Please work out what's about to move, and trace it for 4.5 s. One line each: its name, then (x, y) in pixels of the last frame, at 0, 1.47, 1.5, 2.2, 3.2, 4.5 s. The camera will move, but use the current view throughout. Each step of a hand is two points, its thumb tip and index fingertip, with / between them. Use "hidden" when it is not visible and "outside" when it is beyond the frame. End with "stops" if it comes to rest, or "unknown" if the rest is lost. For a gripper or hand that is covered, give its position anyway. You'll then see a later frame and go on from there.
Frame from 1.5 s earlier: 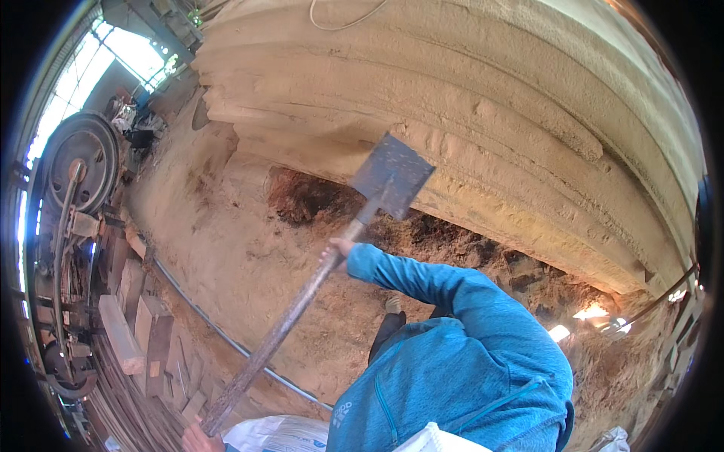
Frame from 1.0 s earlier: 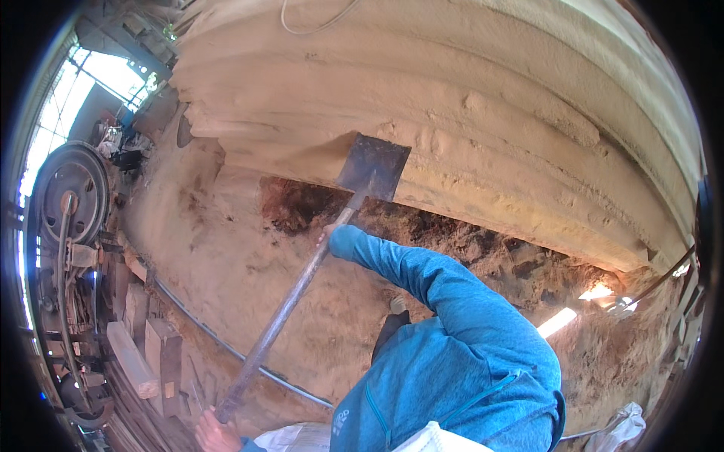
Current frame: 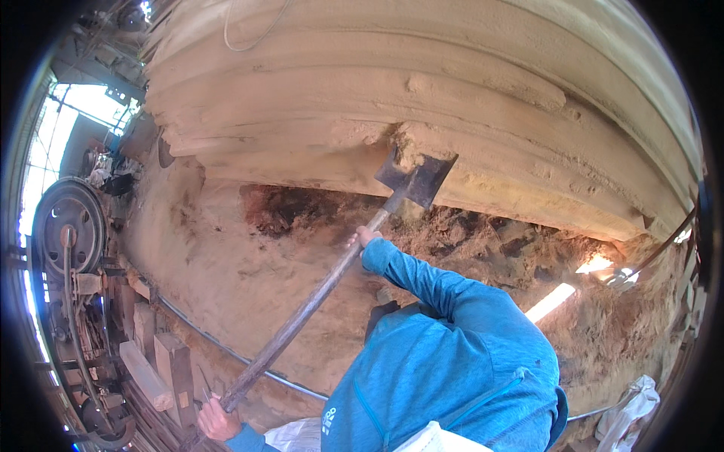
long wooden-handled flat shovel: (337, 272) (328, 278) (323, 275) (396, 256) (483, 264) (496, 225)
left hand: (214, 398)/(217, 408) (213, 416)/(210, 414) (211, 417)/(208, 415) (221, 363)/(216, 369) (346, 302)/(358, 290) (335, 257)/(342, 254)
right hand: (358, 228)/(360, 231) (333, 245)/(333, 251) (326, 243)/(326, 249) (410, 222)/(410, 229) (522, 233)/(523, 243) (519, 203)/(520, 210)

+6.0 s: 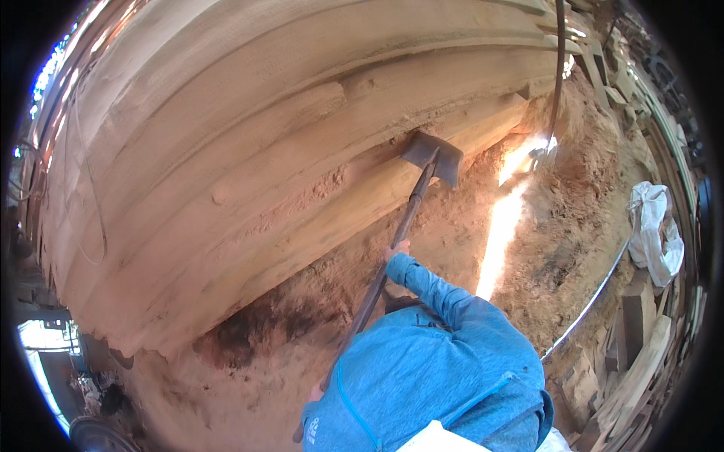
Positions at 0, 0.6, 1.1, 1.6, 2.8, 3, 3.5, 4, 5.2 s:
long wooden-handled flat shovel: (381, 275) (444, 203) (433, 260) (379, 324) (349, 312) (382, 276) (379, 307) (325, 330) (382, 266)
left hand: (336, 385)/(329, 379) (380, 295)/(374, 282) (340, 340)/(333, 328) (303, 426)/(297, 419) (281, 432)/(274, 424) (308, 377)/(304, 364) (296, 418)/(288, 406) (275, 451)/(260, 444) (291, 386)/(284, 372)
right hand: (384, 247)/(399, 245) (464, 161)/(462, 166) (458, 223)/(457, 234) (389, 287)/(388, 294) (359, 276)/(362, 280) (400, 235)/(402, 238) (384, 279)/(384, 284) (327, 295)/(328, 301) (391, 237)/(392, 243)

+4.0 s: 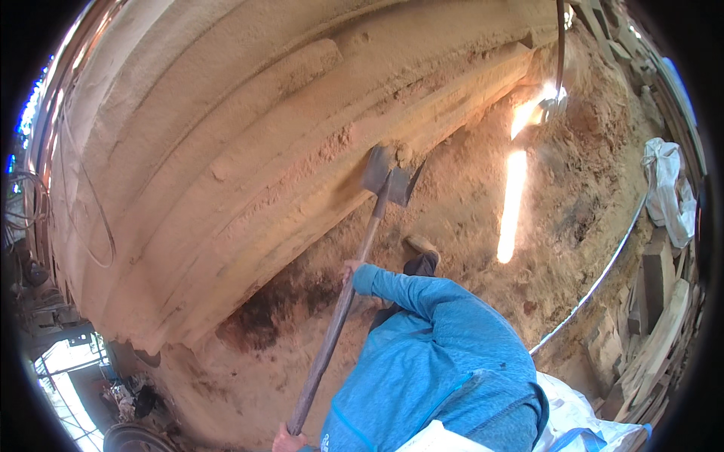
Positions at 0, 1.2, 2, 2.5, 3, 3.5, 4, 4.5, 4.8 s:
long wooden-handled flat shovel: (345, 299) (400, 225) (398, 234) (419, 212) (419, 235) (428, 228) (422, 226) (472, 147) (475, 130)
left hand: (302, 433)/(287, 427) (313, 362)/(304, 348) unknown
right hand: (345, 263)/(346, 269) (406, 195)/(407, 201) (402, 198)/(404, 204) (423, 178)/(426, 182) (426, 205)/(427, 210) (438, 191)/(444, 196) (426, 202)/(443, 200) (484, 122)/(485, 127) (488, 107)/(487, 113)

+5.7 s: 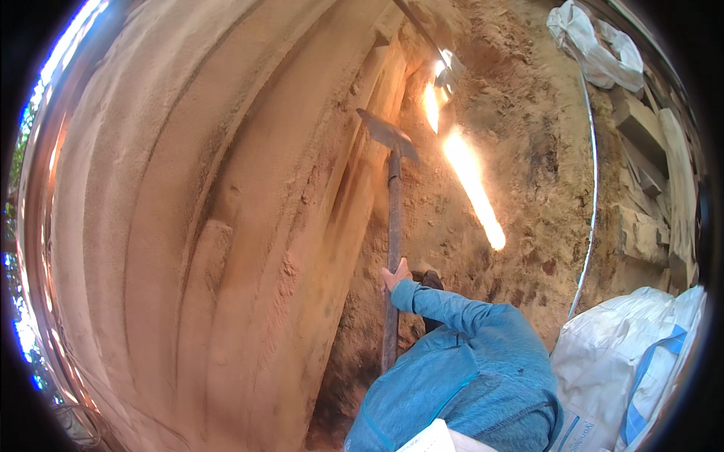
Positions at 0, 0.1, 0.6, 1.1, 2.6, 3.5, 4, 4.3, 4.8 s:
long wooden-handled flat shovel: (393, 299) (386, 301) (386, 258) (394, 211) (375, 243) (402, 310) (399, 431) outside outside
left hand: (386, 405)/(372, 398) (387, 402)/(374, 394) (403, 360)/(393, 352) (405, 326)/(390, 315) (382, 357)/(372, 349) (403, 418)/(395, 414) outside (506, 450)/outside (501, 451)/outside
right hand: (383, 271)/(397, 264) (378, 277)/(396, 264) (375, 215)/(389, 206) (384, 162)/(392, 157) (369, 208)/(372, 207) (388, 241)/(395, 252) (366, 429)/(372, 430) outside outside

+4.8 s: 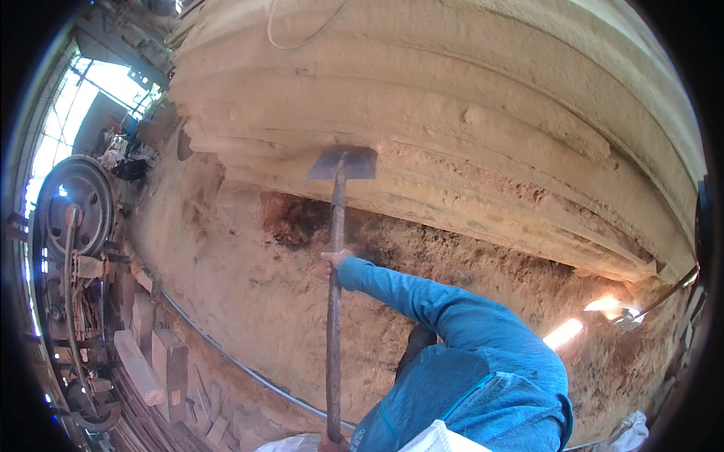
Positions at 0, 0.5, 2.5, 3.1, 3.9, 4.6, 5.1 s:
long wooden-handled flat shovel: (335, 294) (406, 321) (508, 321) (579, 189) (522, 294) (413, 273) (439, 255)
left hand: (346, 435)/(338, 432) (338, 437)/(332, 432) (390, 369)/(396, 360) (500, 280)/(500, 278) (514, 260)/(516, 271) (354, 242)/(368, 251) (382, 216)/(386, 226)
right hand: (321, 255)/(327, 260) (415, 283)/(417, 289) (543, 283)/(543, 289) (559, 266)/(556, 266) (548, 318)/(533, 323) (662, 327)/(653, 331) (628, 341)/(624, 339)

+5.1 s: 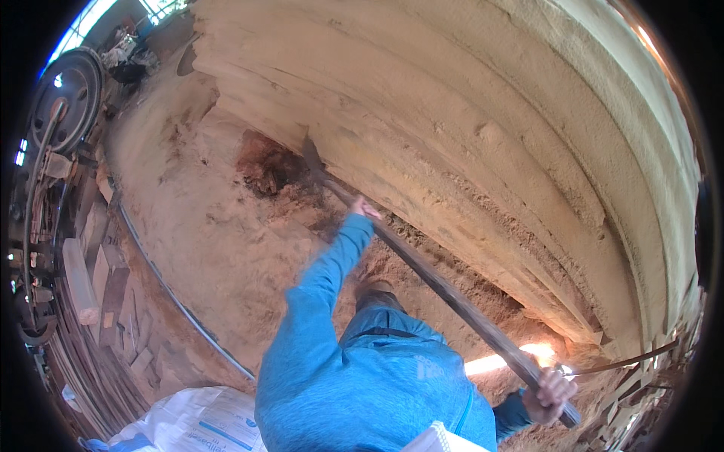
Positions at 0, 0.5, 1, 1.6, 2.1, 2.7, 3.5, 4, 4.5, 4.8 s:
long wooden-handled flat shovel: (407, 254) (488, 353) (490, 415) (416, 290) (481, 365) (396, 249) (441, 279) (486, 387) (410, 227) (414, 212)
left hand: (360, 194)/(361, 205) (471, 305)/(467, 314) (500, 376)/(496, 381) (373, 227)/(373, 235) (472, 323)/(470, 329) (361, 183)/(364, 196) (426, 218)/(419, 231) (500, 353)/(494, 358) (374, 147)/(366, 158) (376, 131)/(365, 138)

